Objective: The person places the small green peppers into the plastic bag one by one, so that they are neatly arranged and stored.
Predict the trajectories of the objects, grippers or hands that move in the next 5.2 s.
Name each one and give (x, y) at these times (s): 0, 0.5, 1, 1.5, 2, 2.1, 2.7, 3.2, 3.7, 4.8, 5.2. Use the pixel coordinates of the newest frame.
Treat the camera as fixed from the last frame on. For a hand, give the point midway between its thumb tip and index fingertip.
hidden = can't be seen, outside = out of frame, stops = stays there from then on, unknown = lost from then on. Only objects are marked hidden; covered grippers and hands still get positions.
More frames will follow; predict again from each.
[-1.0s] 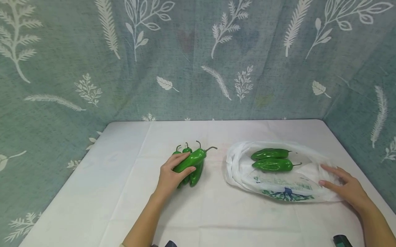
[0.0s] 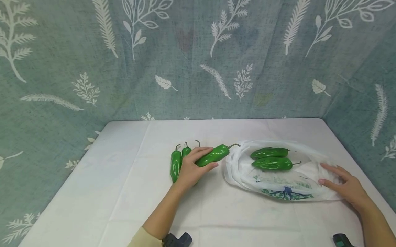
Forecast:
green pepper: (213, 156) (229, 158) (245, 158) (269, 164) (280, 172) (281, 174) (280, 177) (278, 174) (278, 172) (273, 172) (273, 172)
left hand: (208, 156) (223, 159) (239, 160) (259, 165) (274, 173) (275, 175) (275, 176) (271, 172) (271, 170) (253, 157) (244, 154)

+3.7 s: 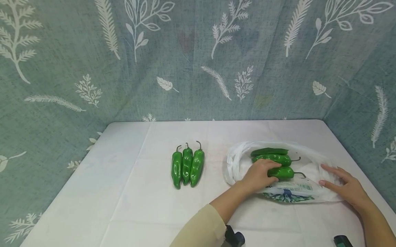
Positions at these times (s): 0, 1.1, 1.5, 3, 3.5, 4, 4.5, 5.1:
left hand: (272, 171) (254, 158) (245, 155) (198, 151) (181, 148) (174, 149) (169, 152) (166, 154)

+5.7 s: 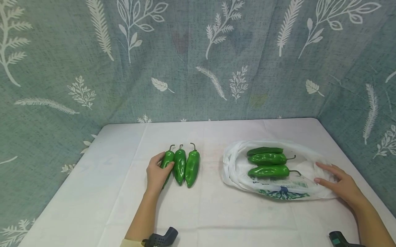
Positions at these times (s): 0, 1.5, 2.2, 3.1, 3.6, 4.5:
green pepper: (166, 165) (197, 149) (228, 147) (271, 162) (277, 176) (276, 182)
left hand: (162, 157) (194, 145) (225, 145) (265, 163) (272, 176) (272, 181)

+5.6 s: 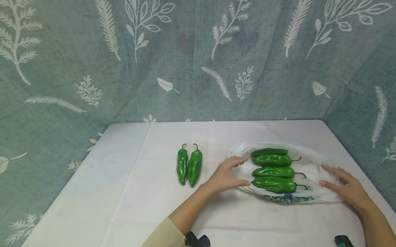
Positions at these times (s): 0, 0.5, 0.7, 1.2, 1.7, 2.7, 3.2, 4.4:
green pepper: (182, 166) (182, 166) (182, 166) (182, 166) (182, 166) (179, 159) (179, 158) (195, 145)
left hand: (241, 170) (219, 162) (209, 157) (187, 150) (174, 151) (174, 157) (174, 156) (190, 143)

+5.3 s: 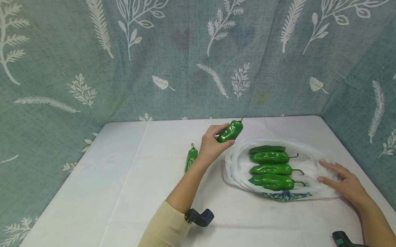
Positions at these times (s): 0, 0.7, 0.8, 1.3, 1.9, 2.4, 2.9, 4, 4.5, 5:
green pepper: (230, 132) (257, 143) (261, 147) (270, 156) (269, 158) (269, 160) (265, 159) stops
left hand: (224, 132) (250, 144) (253, 147) (260, 155) (261, 156) (262, 156) (260, 156) (219, 149) (198, 147) (187, 151)

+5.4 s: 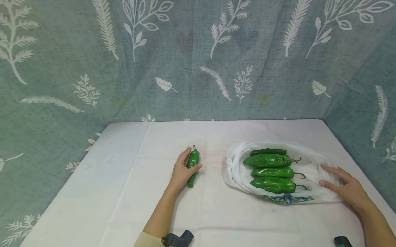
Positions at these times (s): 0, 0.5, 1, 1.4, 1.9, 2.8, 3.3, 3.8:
green pepper: (193, 167) (194, 166) (198, 163) (206, 160) (215, 152) (251, 150) (266, 159) (271, 168)
left hand: (189, 155) (193, 156) (195, 157) (203, 154) (213, 148) (248, 150) (262, 159) (267, 169)

